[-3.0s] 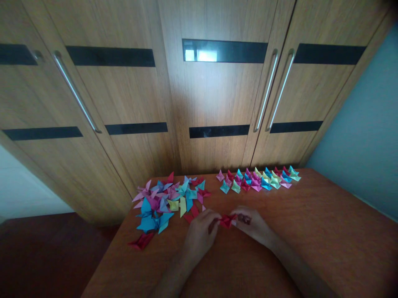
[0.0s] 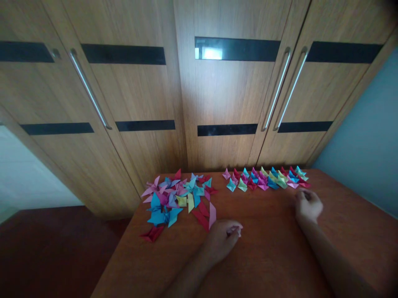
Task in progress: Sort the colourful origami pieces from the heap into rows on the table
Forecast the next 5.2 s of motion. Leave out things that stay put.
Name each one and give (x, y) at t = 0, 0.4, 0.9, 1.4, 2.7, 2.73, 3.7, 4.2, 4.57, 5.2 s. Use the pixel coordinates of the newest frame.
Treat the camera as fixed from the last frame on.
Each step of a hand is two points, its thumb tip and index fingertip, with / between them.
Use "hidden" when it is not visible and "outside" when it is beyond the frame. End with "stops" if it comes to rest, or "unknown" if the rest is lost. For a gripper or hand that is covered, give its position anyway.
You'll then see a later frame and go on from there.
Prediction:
yellow origami boat: (182, 200) (183, 200) (186, 199) (187, 199) (230, 214) (231, 214) (324, 191) (310, 181) stops
left hand: (238, 230)/(244, 231) (197, 200)/(201, 197) (186, 200)/(183, 199) (185, 200)/(182, 203) (224, 216)/(225, 213) (224, 216)/(226, 214) (244, 221)/(251, 222) (244, 221)/(251, 222) (243, 220)/(251, 222) (240, 224)/(248, 224)

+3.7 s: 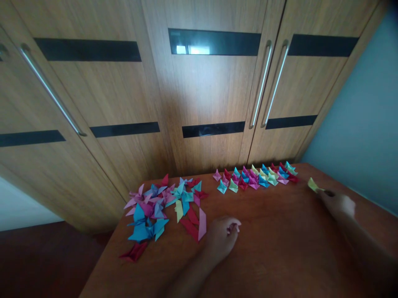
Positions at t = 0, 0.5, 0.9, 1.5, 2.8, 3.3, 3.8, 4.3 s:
yellow origami boat: (313, 185) (300, 176) stops
light blue origami boat: (187, 196) (187, 196) (187, 196) (187, 196) (190, 197) (216, 209) (227, 219) (287, 179)
left hand: (235, 227)/(243, 227) (235, 227)/(242, 227) (235, 226)/(242, 227) (232, 231)/(239, 230) (191, 202)/(191, 203) (205, 212)/(209, 208) (217, 221)/(223, 214) (228, 236)/(237, 236)
right hand: (314, 191)/(320, 195) (303, 182)/(308, 182) (302, 184)/(307, 182) (253, 199)/(250, 197) (240, 203)/(238, 203) (237, 209)/(235, 207) (233, 218)/(232, 219) (293, 186)/(293, 188)

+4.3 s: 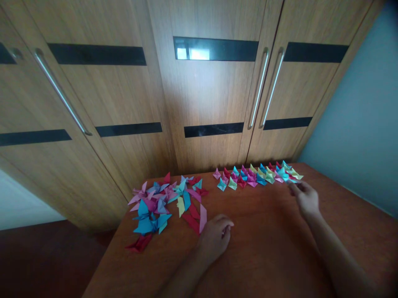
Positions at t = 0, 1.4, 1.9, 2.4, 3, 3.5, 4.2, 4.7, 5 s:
light blue origami boat: (284, 176) (300, 180) stops
red origami boat: (202, 192) (202, 192) (202, 192) (202, 192) (206, 196) (221, 212) (226, 218) (289, 182) (291, 186)
left hand: (227, 229)/(235, 229) (234, 241)/(236, 240) (220, 218)/(227, 214) (196, 192)/(200, 190) (200, 195)/(203, 197) (213, 214)/(218, 215) (220, 220)/(225, 219) (227, 233)/(235, 232) (226, 233)/(234, 233)
right hand: (289, 183)/(289, 185) (305, 184)/(310, 183) (268, 188)/(266, 187) (260, 189)/(257, 189) (257, 189)/(256, 190) (236, 210)/(232, 207) (231, 218)/(232, 222) (293, 187)/(294, 188) (294, 191)/(299, 191)

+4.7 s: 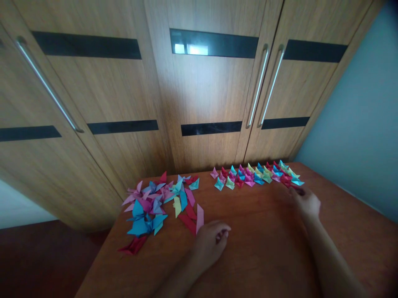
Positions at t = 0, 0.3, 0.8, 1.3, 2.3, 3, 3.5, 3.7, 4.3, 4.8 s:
mint turquoise origami boat: (195, 185) (195, 185) (195, 185) (195, 185) (197, 184) (215, 194) (228, 217) (227, 219) (277, 177) (277, 184)
left hand: (224, 233)/(232, 233) (224, 234)/(232, 234) (223, 234)/(232, 234) (224, 234)/(232, 233) (194, 190)/(195, 184) (208, 200)/(211, 198) (219, 225)/(225, 225) (218, 224)/(224, 222) (221, 227)/(227, 222) (221, 229)/(229, 226)
right hand: (290, 187)/(291, 187) (291, 190)/(296, 190) (289, 186)/(295, 187) (292, 186)/(298, 186) (244, 193)/(243, 196) (242, 193)/(242, 198) (232, 214)/(230, 208) (232, 217)/(232, 215) (282, 184)/(282, 186) (278, 188)/(282, 189)

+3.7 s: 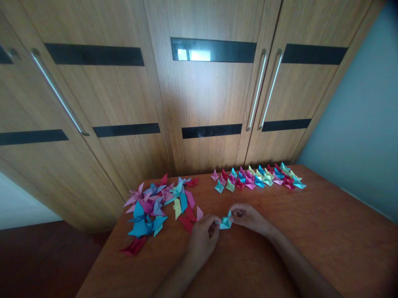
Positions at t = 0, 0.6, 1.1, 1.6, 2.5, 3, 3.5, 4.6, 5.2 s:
mint turquoise origami boat: (226, 222) (278, 180) (278, 187) stops
red origami boat: (193, 182) (193, 182) (193, 182) (193, 182) (193, 182) (193, 182) (197, 181) (202, 181) (222, 215)
left hand: (217, 227)/(223, 225) (220, 231)/(226, 225) (220, 232)/(228, 229) (220, 233)/(228, 230) (207, 218)/(213, 213) (190, 195)/(193, 191) (192, 179)/(192, 181) (197, 183)/(200, 184) (214, 220)/(220, 216)
right hand: (231, 220)/(231, 219) (283, 187)/(283, 189) (279, 192)/(283, 192) (280, 191)/(283, 192) (231, 201)/(234, 203) (233, 202)/(234, 205) (233, 201)/(234, 204) (233, 202)/(233, 204) (229, 215)/(225, 212)

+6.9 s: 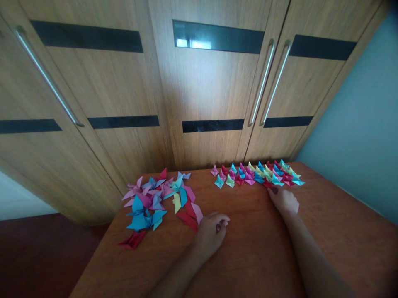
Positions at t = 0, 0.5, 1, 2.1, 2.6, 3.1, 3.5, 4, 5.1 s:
lavender origami boat: (157, 204) (157, 204) (157, 204) (160, 197) (206, 201) (222, 204) (227, 207) (260, 183) (259, 187)
left hand: (223, 225)/(231, 224) (223, 225)/(232, 224) (184, 201)/(189, 196) (159, 200)/(167, 188) (205, 205)/(205, 187) (222, 207)/(218, 197) (220, 210)/(221, 205) (223, 218)/(228, 213) (212, 199)/(217, 194)
right hand: (268, 188)/(272, 189) (270, 185)/(277, 186) (233, 200)/(237, 205) (233, 200)/(237, 205) (229, 206)/(228, 208) (228, 204)/(226, 203) (235, 206)/(234, 207) (264, 187)/(267, 189) (233, 200)/(235, 205)

